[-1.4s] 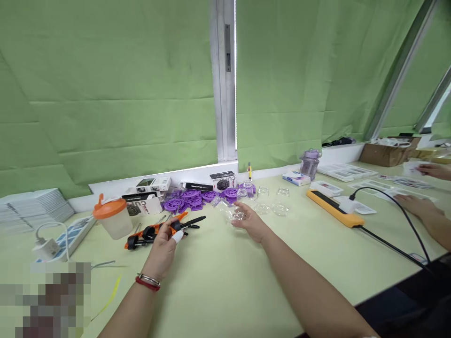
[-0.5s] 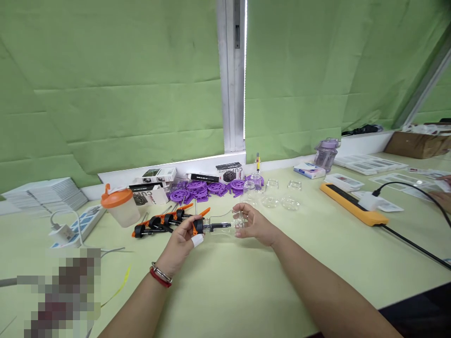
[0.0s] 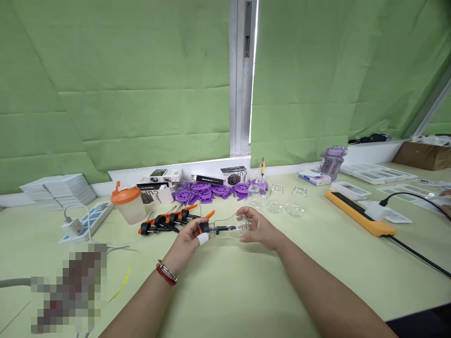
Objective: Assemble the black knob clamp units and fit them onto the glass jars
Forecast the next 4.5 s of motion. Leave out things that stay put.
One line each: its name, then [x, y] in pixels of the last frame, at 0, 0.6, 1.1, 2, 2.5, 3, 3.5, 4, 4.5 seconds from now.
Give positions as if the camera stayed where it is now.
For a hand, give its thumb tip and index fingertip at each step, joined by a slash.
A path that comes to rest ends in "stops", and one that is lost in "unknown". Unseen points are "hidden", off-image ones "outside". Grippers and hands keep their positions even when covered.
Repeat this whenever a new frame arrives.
right hand: [242, 241]/[239, 214] [240, 237]/[238, 214] [241, 224]/[236, 213] [242, 213]/[234, 221] [238, 226]/[234, 209] [239, 216]/[236, 228] [238, 226]/[233, 212] [238, 227]/[234, 213] [240, 218]/[232, 221]

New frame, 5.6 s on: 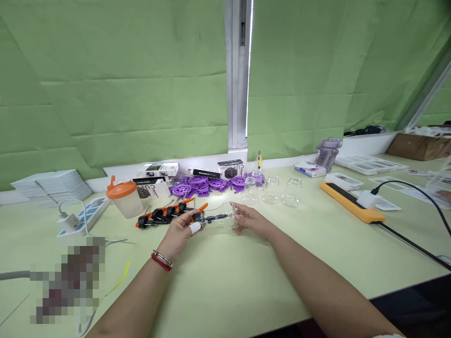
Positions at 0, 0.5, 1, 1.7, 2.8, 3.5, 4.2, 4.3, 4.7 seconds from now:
right hand: [234, 216]/[229, 202] [234, 220]/[230, 202] [234, 222]/[231, 200] [237, 209]/[229, 212] [238, 207]/[231, 204] [234, 212]/[231, 201] [233, 213]/[228, 203] [233, 212]/[228, 204] [233, 209]/[228, 207]

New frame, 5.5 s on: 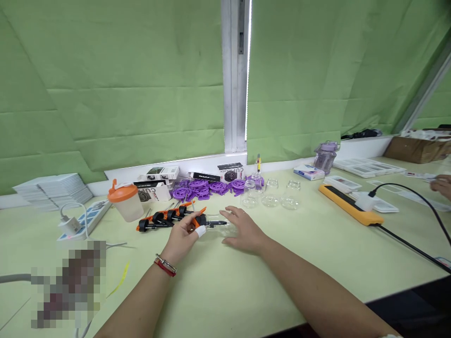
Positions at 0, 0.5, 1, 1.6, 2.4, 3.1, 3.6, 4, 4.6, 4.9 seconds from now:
clear glass jar: [222, 224] [222, 202] [220, 197] stops
black and orange clamp unit: [207, 222] [222, 191] [220, 185] stops
clear glass jar: [250, 193] [250, 193] [250, 193] [250, 193] [250, 193] [234, 213] [219, 228] stops
black and orange clamp unit: [186, 211] [186, 211] [186, 211] [188, 213] [190, 222] [184, 221] [198, 226] [203, 227] stops
left hand: [206, 227]/[202, 211] [177, 220]/[175, 208] [179, 220]/[177, 210] [180, 217]/[176, 216] [188, 213]/[188, 220] [178, 209]/[181, 222] [193, 211]/[195, 224] [198, 215]/[200, 226] [198, 215]/[194, 227] [200, 216]/[196, 228]
right hand: [225, 237]/[221, 210] [219, 211]/[228, 197] [215, 205]/[225, 191] [206, 216]/[204, 216] [241, 203]/[260, 190] [245, 223]/[237, 203] [232, 241]/[220, 218] [231, 241]/[220, 218] [229, 244]/[222, 215] [229, 223]/[226, 209]

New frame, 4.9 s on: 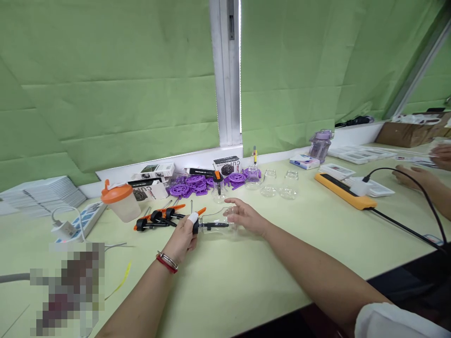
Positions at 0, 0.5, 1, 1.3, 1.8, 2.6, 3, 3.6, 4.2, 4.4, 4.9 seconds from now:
left hand: [198, 212]/[195, 224] [193, 211]/[192, 223] [192, 209]/[190, 222] [190, 209]/[190, 221] stops
right hand: [228, 217]/[225, 203] [227, 226]/[221, 203] [230, 205]/[222, 210] [224, 216]/[221, 206] [226, 221]/[220, 203] [226, 210]/[220, 215] [225, 219]/[221, 203] [225, 220]/[221, 204] [223, 225]/[221, 204] [224, 213]/[219, 213] [224, 217]/[220, 206]

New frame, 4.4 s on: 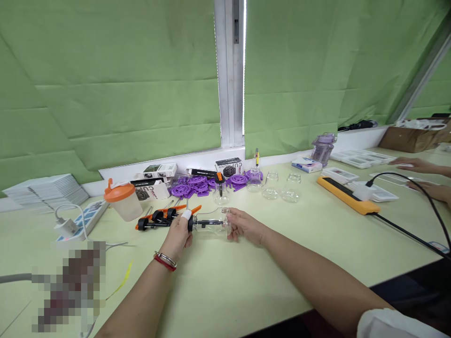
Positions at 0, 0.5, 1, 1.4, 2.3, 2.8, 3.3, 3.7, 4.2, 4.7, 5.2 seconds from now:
right hand: [226, 214]/[221, 214] [226, 218]/[222, 208] [225, 223]/[222, 206] [226, 214]/[223, 213] [226, 212]/[222, 207] [226, 217]/[224, 203] [227, 222]/[224, 203] [229, 208]/[225, 216] [231, 205]/[227, 226] [232, 205]/[227, 225] [226, 213]/[224, 204]

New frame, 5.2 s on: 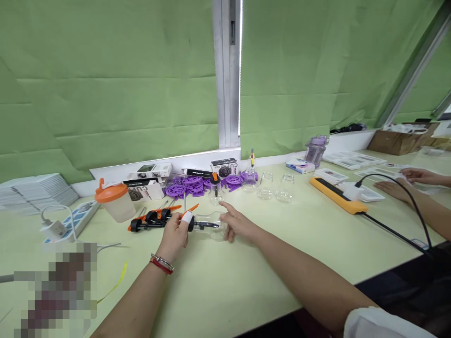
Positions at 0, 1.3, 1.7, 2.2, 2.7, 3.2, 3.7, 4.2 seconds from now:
clear glass jar: [214, 225] [234, 192] stops
black and orange clamp unit: [197, 223] [234, 180] [230, 178] stops
clear glass jar: [265, 186] [265, 186] [265, 186] [264, 187] [262, 188] [245, 197] [224, 216] [218, 222]
black and orange clamp unit: [168, 215] [170, 215] [177, 217] [186, 226] [190, 227] [194, 223] [195, 222] [203, 223]
left hand: [190, 213]/[189, 220] [174, 223]/[170, 209] [179, 223]/[177, 213] [185, 228]/[180, 213] [189, 234]/[191, 220] [194, 231]/[194, 217] [195, 230]/[196, 213] [202, 232]/[201, 215]
right hand: [221, 214]/[219, 205] [234, 200]/[239, 186] [232, 197]/[237, 185] [256, 191]/[273, 178] [256, 195]/[270, 185] [245, 204]/[249, 186] [243, 222]/[227, 205] [231, 233]/[218, 210]

